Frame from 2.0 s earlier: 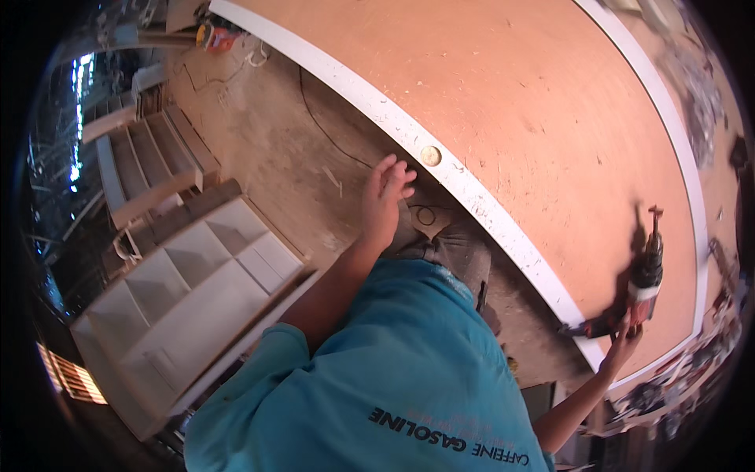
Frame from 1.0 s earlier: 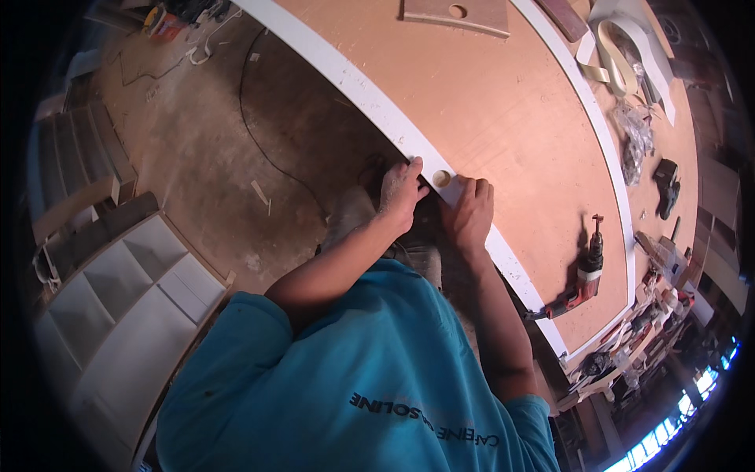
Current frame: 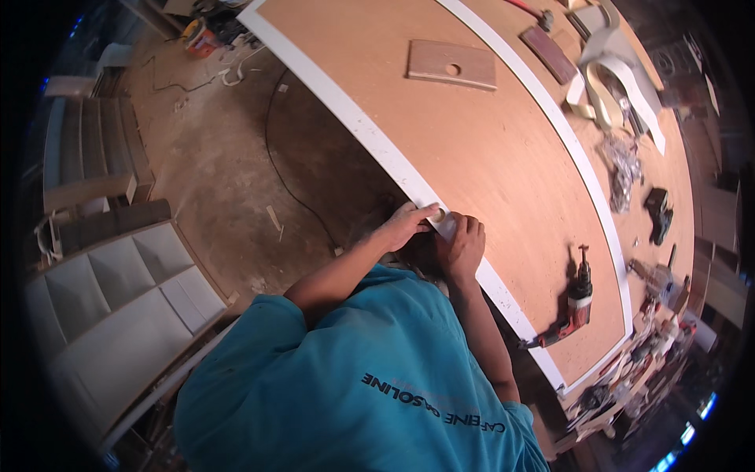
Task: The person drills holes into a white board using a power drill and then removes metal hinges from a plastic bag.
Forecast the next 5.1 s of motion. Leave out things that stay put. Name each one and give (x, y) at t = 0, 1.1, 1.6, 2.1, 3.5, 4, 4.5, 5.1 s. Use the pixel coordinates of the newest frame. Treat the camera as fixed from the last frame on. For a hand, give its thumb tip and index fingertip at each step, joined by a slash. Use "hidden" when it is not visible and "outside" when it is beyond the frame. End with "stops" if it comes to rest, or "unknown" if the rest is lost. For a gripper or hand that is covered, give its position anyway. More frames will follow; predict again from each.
wooden drilling template with hole: (452, 65) (452, 65) (452, 65) (452, 65) (452, 65) (452, 65) (463, 53) (365, 28)
metal cabinet hinge: (562, 389) (556, 391) (563, 403) (478, 242) (443, 206) (460, 204) (529, 162) (529, 162)
left hand: (434, 203)/(440, 207) (362, 188)/(359, 150) (400, 224)/(419, 197) (374, 192)/(387, 180) (412, 193)/(436, 192) (428, 157)/(446, 133) (449, 71)/(455, 63) (341, 20)/(365, 19)
right hand: (443, 235)/(455, 214) (551, 384)/(546, 398) (563, 406)/(562, 403) (445, 240)/(472, 240) (432, 220)/(450, 205) (458, 201)/(466, 196) (571, 298)/(576, 317) (571, 312)/(574, 303)

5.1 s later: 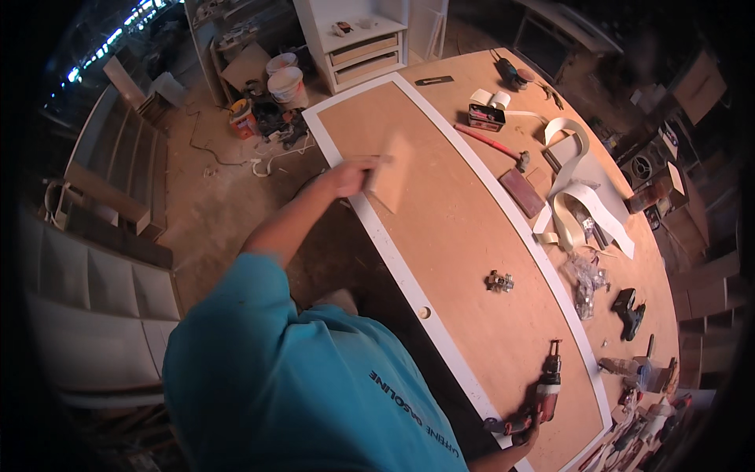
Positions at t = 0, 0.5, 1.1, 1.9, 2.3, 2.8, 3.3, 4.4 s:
red and black power drill: (547, 393) (499, 401) (408, 202) (313, 146) (278, 153) (286, 154) (287, 147) (281, 126)
wooden drilling template with hole: (390, 171) (223, 194) (323, 131) (321, 128) (323, 128) (323, 129) (324, 130) (310, 102)
left hand: (376, 162)/(391, 163) (231, 192)/(229, 200) (311, 141)/(317, 136) (304, 138)/(321, 122) (307, 136)/(321, 117) (307, 136)/(319, 117) (307, 137)/(319, 119) (310, 113)/(315, 128)
right hand: (541, 408)/(545, 401) (473, 412)/(487, 389) (378, 240)/(409, 227) (277, 152)/(313, 167) (244, 153)/(273, 171) (249, 159)/(278, 174) (250, 157)/(278, 168) (247, 151)/(276, 162)

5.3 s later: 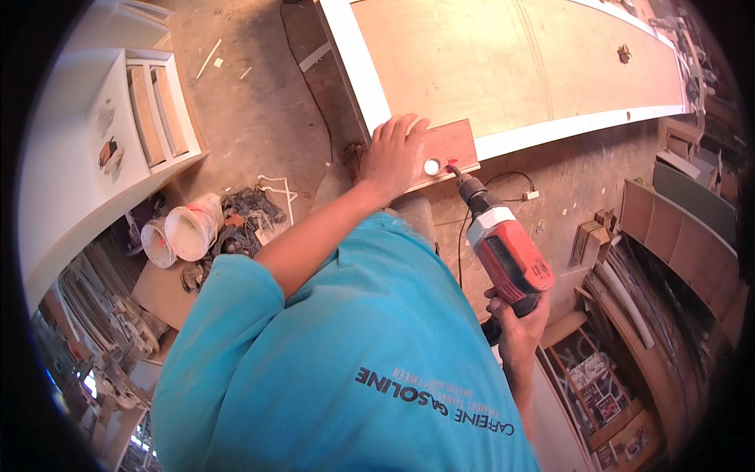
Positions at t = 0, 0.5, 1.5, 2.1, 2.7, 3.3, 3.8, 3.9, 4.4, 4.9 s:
red and black power drill: (500, 240) (489, 231) (470, 220) (475, 219) (473, 215) stops
left hand: (425, 151)/(425, 124) (423, 188)/(423, 147) (427, 188)/(431, 149) stops
right hand: (497, 299)/(520, 271) (489, 292)/(513, 260) (485, 278)/(510, 222) (476, 276)/(506, 218) (475, 269)/(505, 209) (474, 270)/(507, 213) (474, 264)/(507, 206) (475, 263)/(507, 204) (479, 265)/(509, 203) (481, 268)/(510, 207)

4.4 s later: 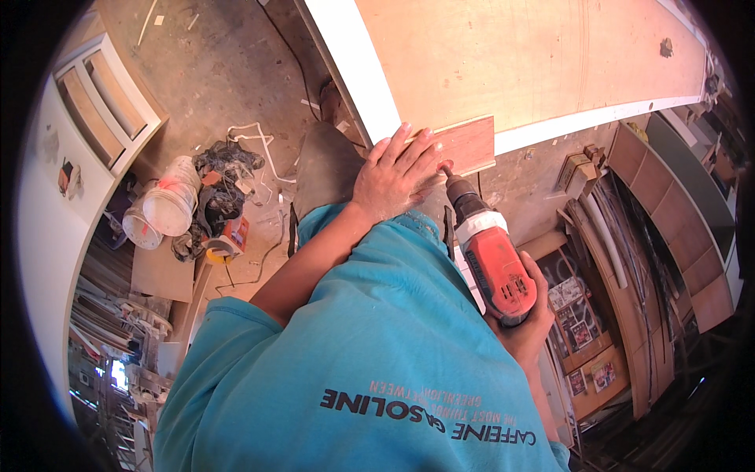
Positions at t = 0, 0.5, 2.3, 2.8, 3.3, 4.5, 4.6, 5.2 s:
red and black power drill: (490, 245) (490, 248) (479, 251) (476, 254) (488, 244) (474, 250) (475, 250) (493, 242)
right hand: (485, 304)/(524, 253) (486, 305)/(524, 254) (476, 306)/(512, 257) (466, 302)/(506, 259) (483, 298)/(520, 245) (469, 297)/(506, 256) (471, 297)/(508, 253) (495, 296)/(525, 246)

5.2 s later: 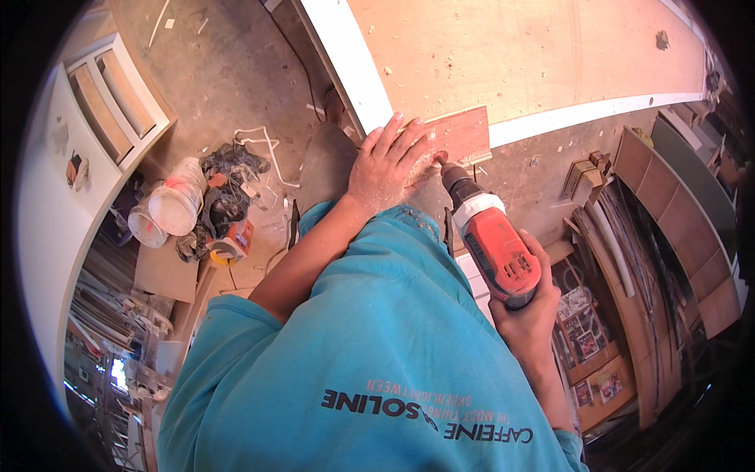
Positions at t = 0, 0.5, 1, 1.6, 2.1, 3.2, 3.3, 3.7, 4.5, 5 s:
red and black power drill: (488, 231) (470, 243) (471, 237) (493, 231) (470, 238) (488, 236) (488, 251) (540, 281) (500, 301) (469, 277)
wooden drilling template with hole: (445, 139) (445, 139) (445, 139) (444, 140) (442, 141) (448, 143) (450, 144) (460, 172) (548, 101) hidden
left hand: (422, 177)/(431, 136) (421, 179)/(430, 137) (420, 180)/(431, 136) (423, 175)/(430, 135) (422, 174)/(430, 133) (420, 166)/(428, 123) (419, 164)/(427, 121) (424, 172)/(437, 135) (506, 78)/(486, 30) outside
right hand: (492, 288)/(521, 234) (462, 293)/(505, 246) (467, 289)/(503, 237) (500, 284)/(524, 231) (474, 292)/(502, 240) (508, 279)/(525, 232) (506, 287)/(524, 245) (519, 311)/(545, 294) (481, 318)/(503, 311) (440, 323)/(473, 305)

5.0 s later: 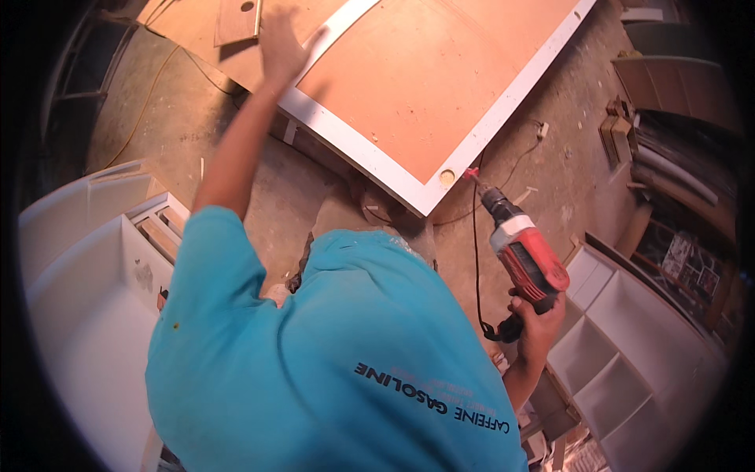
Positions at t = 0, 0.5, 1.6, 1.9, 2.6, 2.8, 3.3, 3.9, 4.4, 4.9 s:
red and black power drill: (521, 248) (503, 243) (510, 223) (503, 235) (515, 207) (523, 209) (501, 234) (497, 229) (524, 209) (522, 226)
left hand: (328, 33)/(297, 12) (416, 172)/(417, 155) (522, 256)/(513, 212) (504, 270)/(508, 220) (528, 235)/(515, 197) (534, 236)/(518, 202) (500, 272)/(504, 218) (493, 264)/(504, 214) (536, 235)/(519, 201) (533, 257)/(518, 214)
right hand: (518, 297)/(540, 271) (500, 288)/(525, 258) (509, 262)/(536, 216) (496, 277)/(529, 230) (521, 245)/(533, 194) (525, 247)/(539, 199) (497, 274)/(523, 227) (495, 273)/(521, 224) (527, 249)/(539, 200) (521, 265)/(539, 222)

